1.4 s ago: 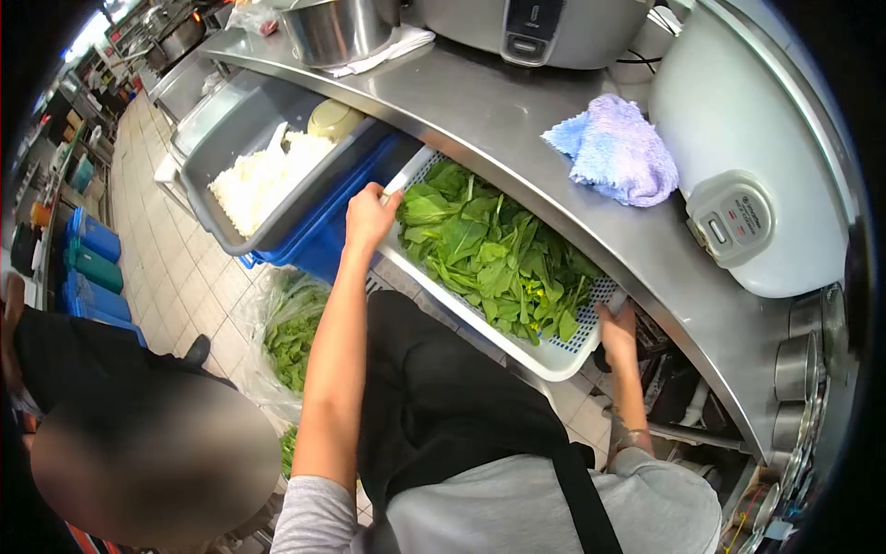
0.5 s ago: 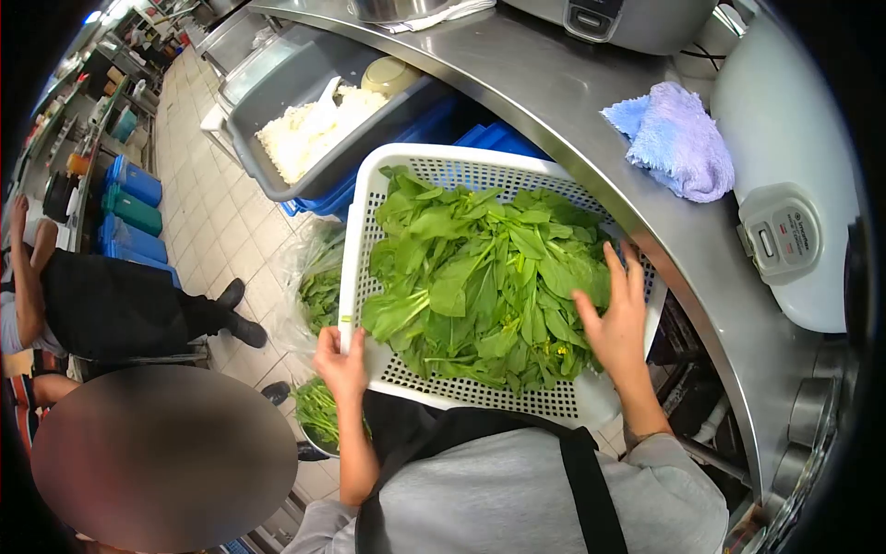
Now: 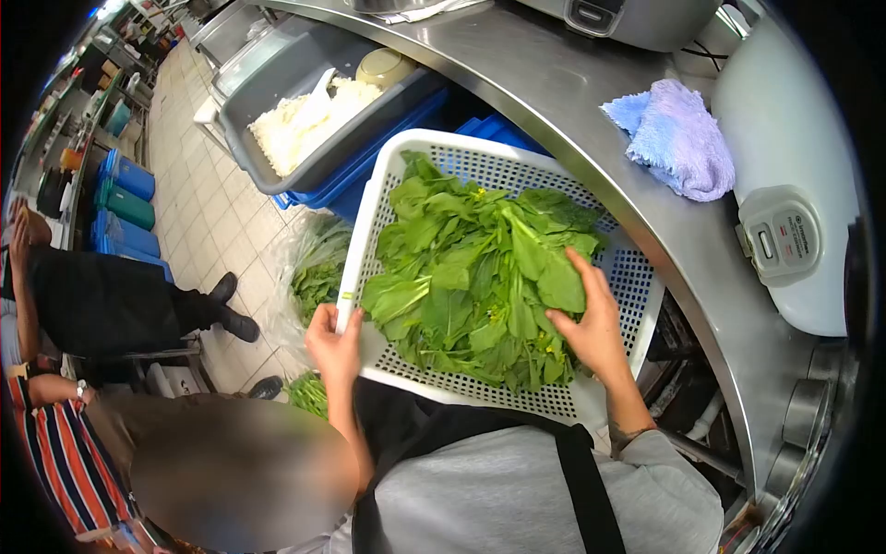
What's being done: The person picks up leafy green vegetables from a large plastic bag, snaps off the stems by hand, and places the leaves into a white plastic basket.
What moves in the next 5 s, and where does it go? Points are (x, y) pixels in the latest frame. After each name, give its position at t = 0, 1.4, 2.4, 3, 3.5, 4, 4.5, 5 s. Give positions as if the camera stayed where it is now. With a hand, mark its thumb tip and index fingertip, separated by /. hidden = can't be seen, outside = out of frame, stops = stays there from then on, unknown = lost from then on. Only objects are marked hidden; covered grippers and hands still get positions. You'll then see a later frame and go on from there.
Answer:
white perforated plastic basket: (496, 277) (548, 196) stops
slender leafy green stalk: hidden hidden (363, 281) (311, 297) (289, 325) (291, 375) hidden hidden
left hand: (357, 311)/(345, 320) (355, 299)/(356, 295) (349, 273)/(356, 278) (312, 305)/(321, 304) (305, 334)/(307, 327) (310, 363)/(291, 372) (335, 269)/(337, 275) (273, 304)/(280, 299)
right hand: (554, 314)/(575, 250) (339, 226)/(336, 225) (331, 253)/(329, 252) (331, 265)/(330, 264) (336, 264)/(335, 265) (337, 268)/(337, 266) stops

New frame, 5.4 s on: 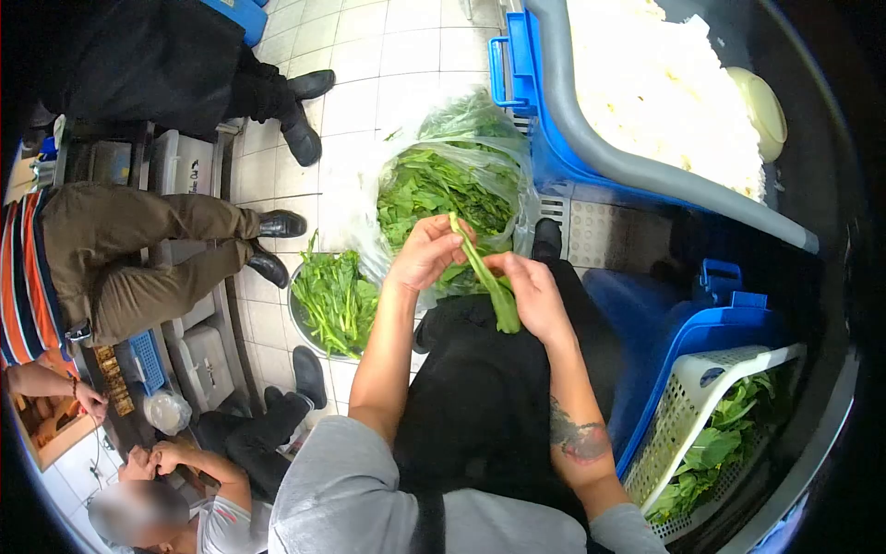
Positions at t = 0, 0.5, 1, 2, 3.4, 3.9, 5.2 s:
small green sprig with narrow leaves: (487, 280) (489, 267) (551, 255) (552, 256) (530, 255) hidden (517, 257)
left hand: (462, 235)/(466, 237) (468, 220)/(470, 210) (344, 294)/(322, 281) (473, 252)/(482, 234) (419, 247)/(432, 229) (397, 253)/(404, 244) (402, 202)/(397, 205)
right hand: (505, 256)/(485, 267) (501, 226)/(489, 241) (585, 204)/(571, 207) (584, 209)/(570, 211) (556, 207)/(541, 213) unknown

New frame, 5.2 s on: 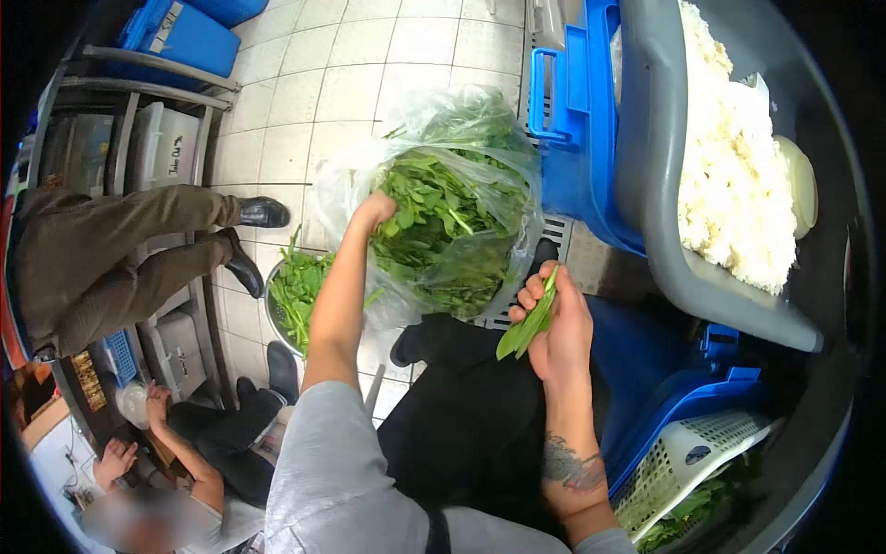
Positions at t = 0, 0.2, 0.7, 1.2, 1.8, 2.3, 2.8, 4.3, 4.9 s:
small green sprig with narrow leaves: (530, 321) (535, 324) (540, 327) (538, 322) (525, 348) (496, 376) (509, 370) (549, 333) (549, 337)
leafy green stalk with broad leaves: hidden hidden hidden (394, 232) (372, 236) (441, 303) (474, 297) hidden hidden
left hand: (396, 210)/(390, 210) (391, 257)/(375, 236) (391, 220)/(390, 211) (381, 233)/(383, 228) (360, 295)/(373, 277) (416, 340)/(423, 309) (447, 346)/(434, 308) (411, 242)/(420, 237) (315, 297)/(314, 297)
right hand: (565, 267)/(545, 276) (572, 272)/(553, 279) (575, 274)/(557, 279) (573, 270)/(556, 275) (541, 292)/(528, 296) (472, 352)/(470, 336) (490, 331)/(493, 323) (563, 275)/(559, 277) (566, 279)/(561, 280)

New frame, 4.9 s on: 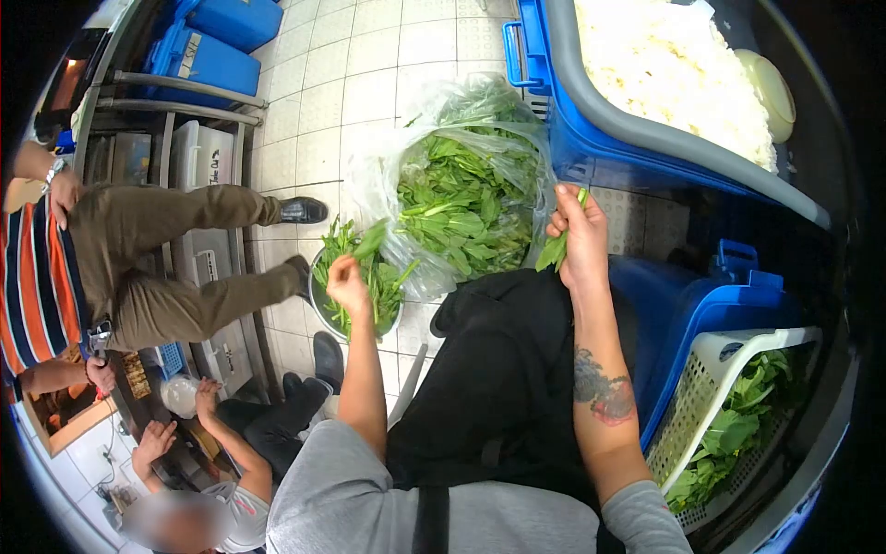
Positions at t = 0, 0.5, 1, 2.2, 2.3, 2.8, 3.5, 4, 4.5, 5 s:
small green sprig with narrow leaves: (556, 244) (548, 240) (550, 242) (542, 242) (560, 233) (552, 228) (441, 262) (403, 296) (343, 367) (362, 408)
large green leaf: hidden hidden hidden (552, 228) (534, 235) (508, 203) (400, 250) (355, 243) (303, 300) hidden
thick flowering green stalk: hidden (444, 208) (444, 208) (444, 208) (440, 206) (439, 176) (250, 255) (166, 358) (135, 436) (135, 437)
left hand: (354, 262)/(353, 260) (436, 211)/(437, 206) (434, 217)/(435, 212) (417, 222)/(423, 214) (417, 219)/(423, 213) (400, 197)/(401, 190) (278, 318)/(276, 313) (222, 394)/(219, 389) (199, 445)/(197, 440) (199, 443)/(195, 438)
right hand: (559, 188)/(557, 192) (545, 187)/(545, 190) (549, 187)/(547, 191) (572, 180)/(557, 171) (583, 177)/(566, 168) (571, 187)/(557, 188) (442, 205)/(433, 215) (402, 255)/(396, 262) (326, 332)/(325, 342) (330, 385)/(339, 387)

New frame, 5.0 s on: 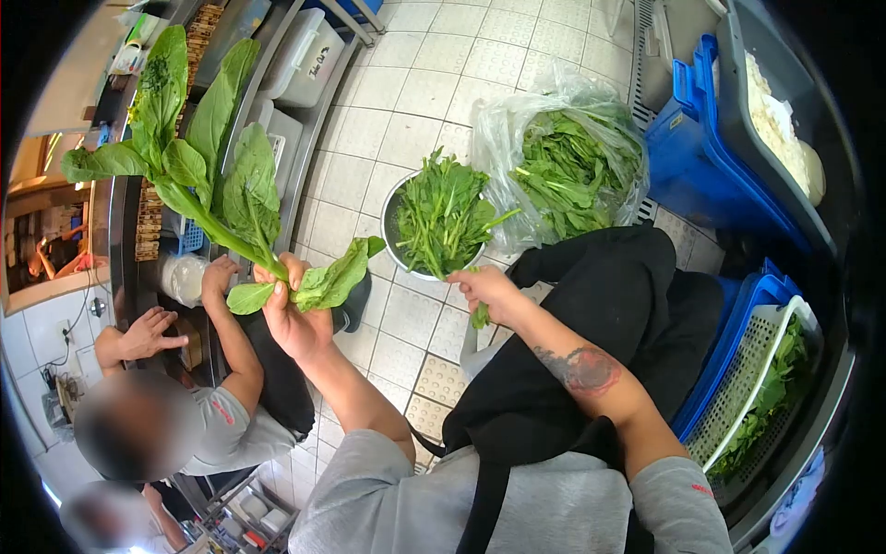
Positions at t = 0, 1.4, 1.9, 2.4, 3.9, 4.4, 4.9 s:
thick flowering green stalk: (201, 211) (677, 202) (691, 247) (685, 250) (656, 252) (648, 315) (624, 253)
left hand: (281, 285)/(273, 278) (606, 292)/(608, 286) (600, 306)/(596, 304) (590, 292)/(590, 289) (591, 297)/(612, 283) (613, 312)/(601, 300) (589, 263)/(578, 253)
right hand: (450, 279)/(459, 284) (654, 293)/(669, 278) (734, 261)/(759, 246) (747, 271)/(758, 264) (778, 243)/(772, 239) (686, 342)/(685, 321) (765, 283)/(763, 271)

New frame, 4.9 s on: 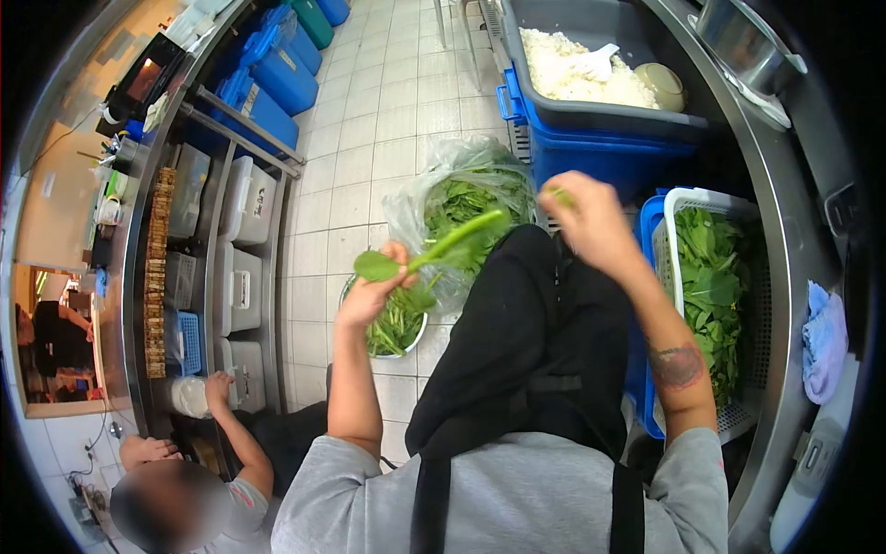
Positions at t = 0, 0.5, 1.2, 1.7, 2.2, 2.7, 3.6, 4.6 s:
thick flowering green stalk: (436, 252) (373, 282) hidden hidden hidden hidden hidden hidden
green stalk with pointed leaves: hidden hidden hidden (423, 226) (405, 231) (366, 251) (361, 281) hidden
long branching leafy stalk: hidden hidden hidden (436, 192) (426, 183) (413, 203) (489, 178) (395, 209)
green stalk with rounded leaves: hidden hidden hidden hidden (449, 183) (459, 197) (513, 195) (547, 192)
left hand: (410, 270)/(402, 267) (367, 304)/(360, 284) (454, 246)/(446, 233) (415, 229)/(405, 225) (413, 236)/(420, 224) (372, 248)/(380, 236) (357, 291)/(358, 289) (426, 252)/(424, 242)
right hand: (545, 198)/(549, 192) (720, 313)/(717, 319) (727, 292)/(750, 282) (622, 226)/(631, 206) (452, 189)/(442, 200) (450, 195)/(434, 196) (474, 211)/(467, 201) (537, 192)/(521, 192)

